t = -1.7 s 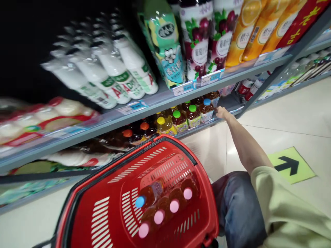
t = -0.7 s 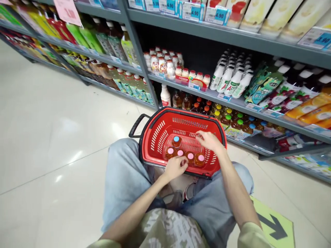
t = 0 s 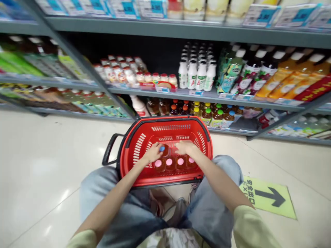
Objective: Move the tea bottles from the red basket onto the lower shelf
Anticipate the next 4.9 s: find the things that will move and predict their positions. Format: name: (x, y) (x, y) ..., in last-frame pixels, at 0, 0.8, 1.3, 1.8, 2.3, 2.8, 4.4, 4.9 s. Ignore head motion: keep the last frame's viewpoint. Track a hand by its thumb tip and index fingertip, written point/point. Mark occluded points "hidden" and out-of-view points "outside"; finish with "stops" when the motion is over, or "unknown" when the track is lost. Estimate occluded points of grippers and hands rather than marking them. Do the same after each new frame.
blue-capped jasmine tea bottle: (164, 151) (165, 151) (165, 152) (163, 150) (162, 146) (161, 157) (176, 151) (172, 152)
left hand: (162, 152)/(164, 148) (163, 151)/(163, 146) (163, 152)/(162, 146) (162, 148)/(158, 146) (161, 143)/(155, 143) (147, 152)/(146, 146) (170, 167)/(174, 152) (157, 146)/(171, 150)
right hand: (176, 152)/(177, 149) (176, 150)/(177, 147) (176, 151)/(178, 148) (176, 151)/(177, 148) (166, 159)/(167, 134) (157, 164)/(159, 145) unknown

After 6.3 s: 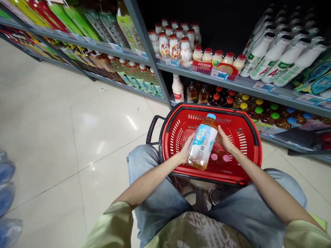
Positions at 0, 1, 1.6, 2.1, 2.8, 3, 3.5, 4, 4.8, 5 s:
blue-capped jasmine tea bottle: (203, 143) (219, 147) (256, 127) (298, 126) (294, 158) (287, 158) (297, 145) (299, 131) (295, 129) (296, 128)
left hand: (197, 132)/(210, 147) (205, 139)/(206, 145) (214, 141)/(213, 140) (216, 147)/(216, 148) (224, 154)/(224, 155) (226, 156)/(226, 157) (225, 156)/(226, 156) (224, 158)/(223, 158) stops
right hand: (217, 125)/(207, 134) (215, 126)/(215, 128) (269, 111)/(265, 113) outside (305, 148)/(311, 153) (297, 150)/(305, 155) (303, 144)/(313, 144) (300, 134)/(304, 131) (300, 133)/(301, 129) (301, 129)/(310, 125)

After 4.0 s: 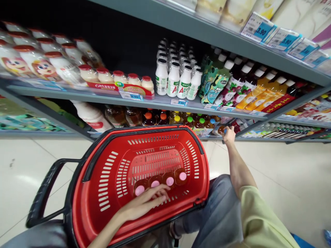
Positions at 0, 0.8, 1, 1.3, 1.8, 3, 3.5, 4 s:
blue-capped jasmine tea bottle: (221, 130) (219, 129) (219, 127) (220, 123) (219, 124) (219, 121) (220, 123) (222, 128)
left hand: (165, 197)/(170, 191) (167, 198)/(170, 193) (166, 198)/(169, 194) (165, 198)/(167, 194) (165, 196)/(166, 194) (164, 199)/(166, 194) (165, 198)/(165, 194) (150, 188)/(152, 180)
right hand: (222, 132)/(223, 129) (222, 131)/(221, 128) (222, 128)/(225, 123) (219, 123)/(223, 120) (219, 123)/(222, 120) (218, 118)/(220, 118) (219, 123)/(223, 121) (204, 138)/(204, 134)

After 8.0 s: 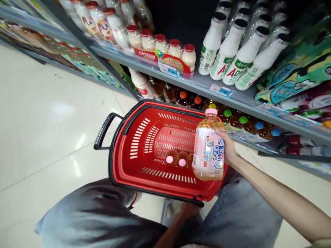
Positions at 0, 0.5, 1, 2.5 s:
pink-capped peach tea bottle: (209, 147) (234, 151) (219, 165) (203, 178)
right hand: (216, 130)/(210, 134) (251, 141)/(240, 132) (239, 151)/(224, 147) (224, 167)/(216, 157)

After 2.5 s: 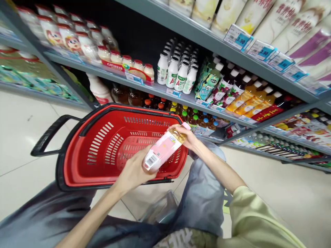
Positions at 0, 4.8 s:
pink-capped peach tea bottle: (164, 148) (212, 122)
left hand: (153, 167)/(153, 148) (160, 170)/(159, 170)
right hand: (175, 130)/(171, 130) (216, 128)/(219, 130)

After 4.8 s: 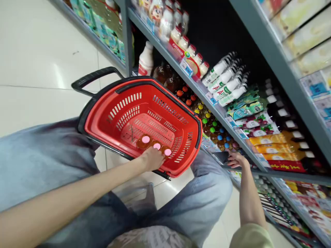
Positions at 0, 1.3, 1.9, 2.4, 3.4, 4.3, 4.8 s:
pink-capped peach tea bottle: (166, 152) (168, 151) (169, 151) (171, 150) (189, 149) (180, 157) (180, 154)
left hand: (163, 160)/(160, 160) (163, 161)/(162, 160) (166, 161)/(162, 160) (167, 163)/(164, 158) (176, 165)/(180, 138) (172, 181)/(169, 155) (172, 177)/(170, 149)
right hand: (228, 150)/(229, 154) (168, 154)/(168, 154) (174, 151)/(174, 149) (175, 152)/(174, 148) (206, 153)/(203, 149) (196, 145)/(187, 145) (194, 142)/(184, 143)

